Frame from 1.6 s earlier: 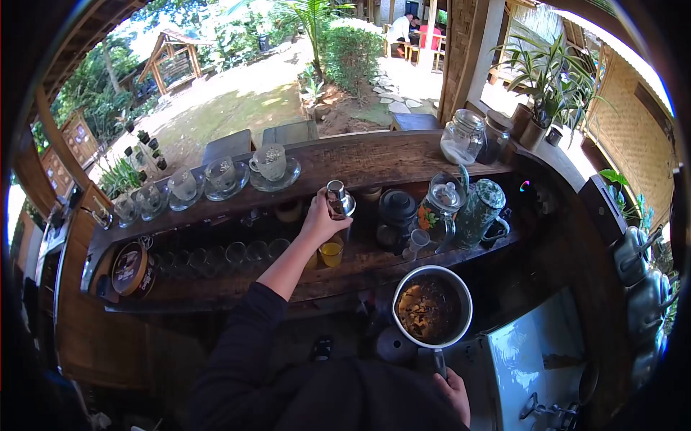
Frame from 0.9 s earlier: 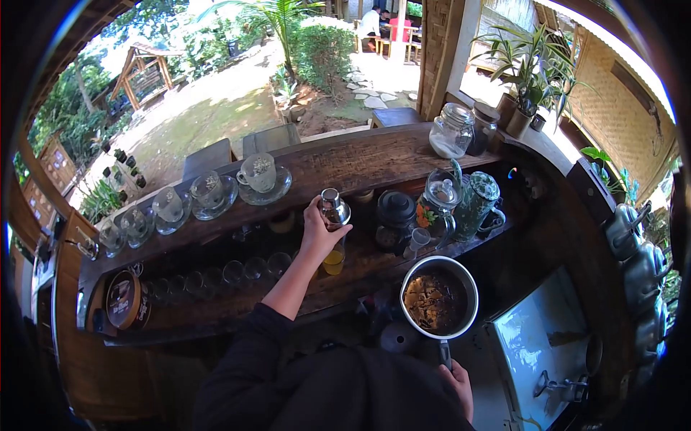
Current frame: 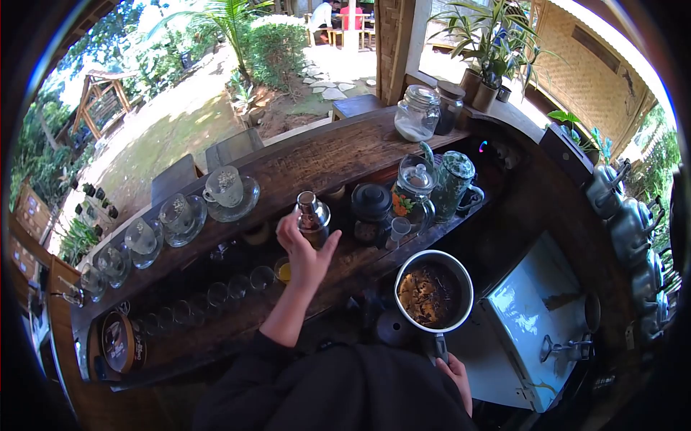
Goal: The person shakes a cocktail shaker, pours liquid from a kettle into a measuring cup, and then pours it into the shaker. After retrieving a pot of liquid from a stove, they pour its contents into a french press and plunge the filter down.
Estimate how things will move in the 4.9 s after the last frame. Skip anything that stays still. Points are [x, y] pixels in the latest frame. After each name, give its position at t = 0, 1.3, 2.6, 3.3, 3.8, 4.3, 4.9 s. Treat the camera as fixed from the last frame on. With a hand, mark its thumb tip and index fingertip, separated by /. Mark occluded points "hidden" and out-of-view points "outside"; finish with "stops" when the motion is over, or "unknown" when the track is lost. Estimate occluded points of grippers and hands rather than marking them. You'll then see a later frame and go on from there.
steel saucepan with black handle: [434, 291] hidden [433, 295] [418, 300] [416, 302] stops
black french press lid with plunger: [370, 200] [366, 226] [372, 232] [368, 230] [365, 229] stops
glass french press carafe: [369, 225] [366, 250] [362, 254] stops
left hand: [343, 238]/[306, 214] [368, 269]/[362, 271] [373, 233]/[372, 217] [374, 224]/[375, 212] [383, 223]/[378, 194] [378, 202]/[375, 187] [376, 200]/[375, 189]

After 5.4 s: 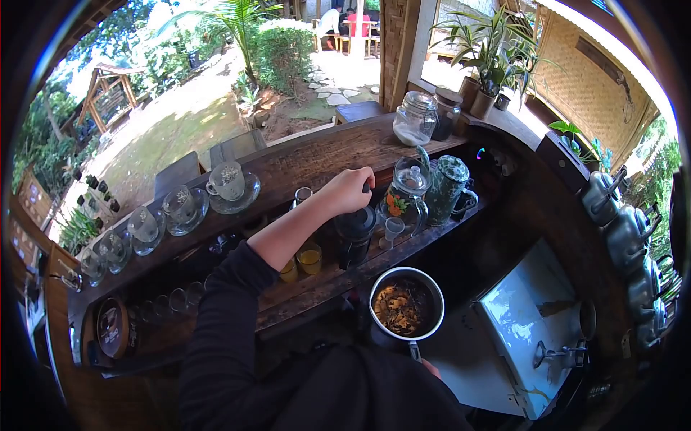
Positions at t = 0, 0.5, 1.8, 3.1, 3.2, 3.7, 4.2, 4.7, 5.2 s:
steel saucepan with black handle: [407, 304] hidden hidden [415, 307] [415, 307] [421, 305] [426, 303] [429, 300] [423, 299]
black french press lid with plunger: [355, 221] [355, 219] [355, 216] [355, 216] [355, 216] [357, 216] [357, 212] [364, 203] [359, 202]
left hand: [368, 191]/[370, 183] [364, 189]/[367, 183] [369, 176]/[372, 175] [361, 166]/[364, 164] [361, 167]/[363, 165] [357, 166]/[358, 165] [329, 174]/[332, 171] [316, 183]/[319, 177] [300, 197]/[306, 191]

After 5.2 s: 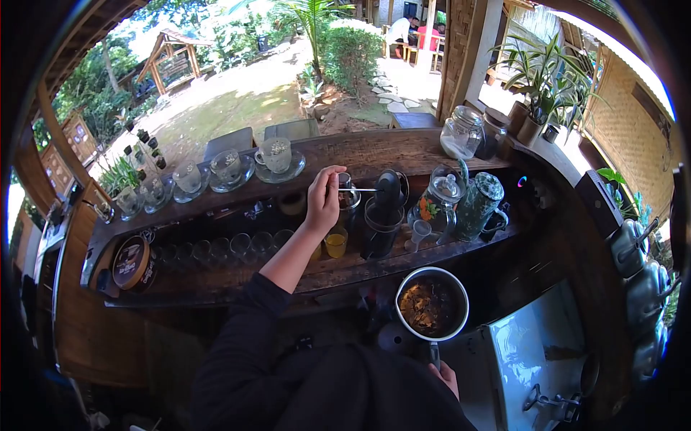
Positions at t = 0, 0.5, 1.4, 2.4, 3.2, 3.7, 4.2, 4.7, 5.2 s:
steel saucepan with black handle: [432, 305] [415, 303] [452, 231] [437, 174] [432, 166] [426, 162] stops
black french press lid with plunger: [389, 191] [370, 197] [292, 260] [275, 274] [266, 279] [263, 281] stops
left hand: [336, 175]/[343, 171] [341, 161]/[347, 160] [317, 226]/[326, 222] [289, 247]/[297, 244] [280, 254]/[287, 251] [275, 257]/[283, 254] [272, 257]/[279, 254] stops
right hand: [430, 366]/[427, 367] [403, 366]/[399, 369] [449, 318]/[444, 318] [448, 248]/[445, 250] [440, 246]/[442, 246] [436, 243]/[439, 243] stops

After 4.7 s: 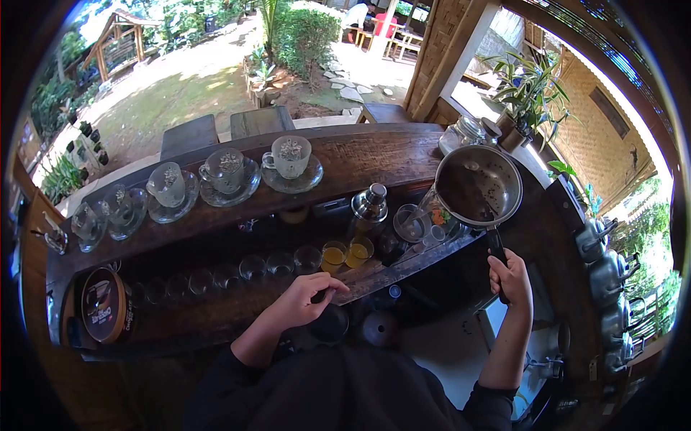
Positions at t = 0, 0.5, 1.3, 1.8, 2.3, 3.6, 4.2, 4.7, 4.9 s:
steel saucepan with black handle: [478, 186] [482, 186] [479, 187] [479, 185] [477, 186] [468, 188] stops
right hand: [490, 258]/[489, 256] [493, 258]/[492, 257] [492, 260]/[491, 261] [491, 260]/[490, 260] [489, 262]/[489, 258] [479, 268]/[483, 259] [476, 272]/[483, 261] stops

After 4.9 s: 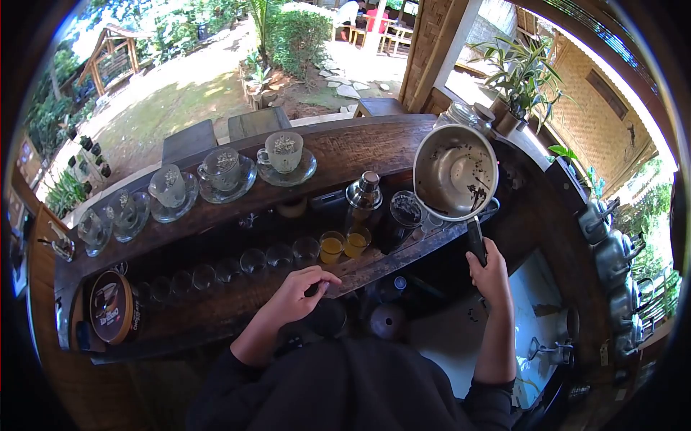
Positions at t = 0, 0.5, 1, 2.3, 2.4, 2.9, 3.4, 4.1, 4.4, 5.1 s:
steel saucepan with black handle: [456, 172] [490, 188] [520, 232] [521, 255] [520, 255] [514, 256] [510, 259] [501, 260] [497, 260] [491, 261]
black french press lid with plunger: [326, 317] [382, 272] [443, 197] [428, 206] [428, 206] [429, 209] [427, 211] [423, 212] stops
left hand: [328, 285]/[337, 282] [371, 226]/[382, 223] [456, 147]/[458, 145] [448, 167]/[448, 168] [447, 168]/[447, 168] [448, 177]/[447, 173] [447, 186]/[445, 176] [439, 197]/[436, 184] [436, 202]/[435, 187] [431, 213]/[428, 187]
right hand: [469, 254]/[476, 243] [485, 264]/[481, 256] [503, 303]/[499, 294] [502, 315]/[500, 314] unknown

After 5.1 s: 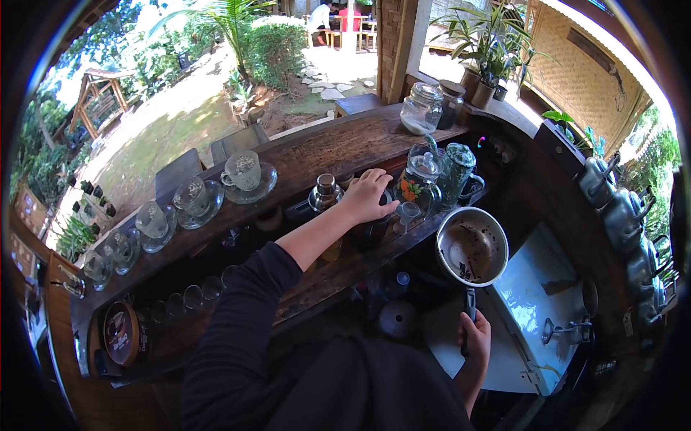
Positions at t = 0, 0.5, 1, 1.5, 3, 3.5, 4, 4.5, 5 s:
steel saucepan with black handle: [472, 247] [466, 246] [464, 247] [451, 246] [471, 244] [505, 268] [547, 404] outside outside
left hand: [395, 205]/[389, 178] [401, 216]/[387, 181] [399, 215]/[386, 181] [397, 211]/[388, 191] [395, 195]/[401, 187] [436, 295]/[447, 295] [479, 401]/[472, 417] outside outside
right hand: [463, 313]/[464, 318] [459, 313]/[460, 317] [457, 312]/[458, 317] [448, 309]/[449, 314] [476, 299]/[476, 305] [489, 338]/[485, 336] outside outside outside

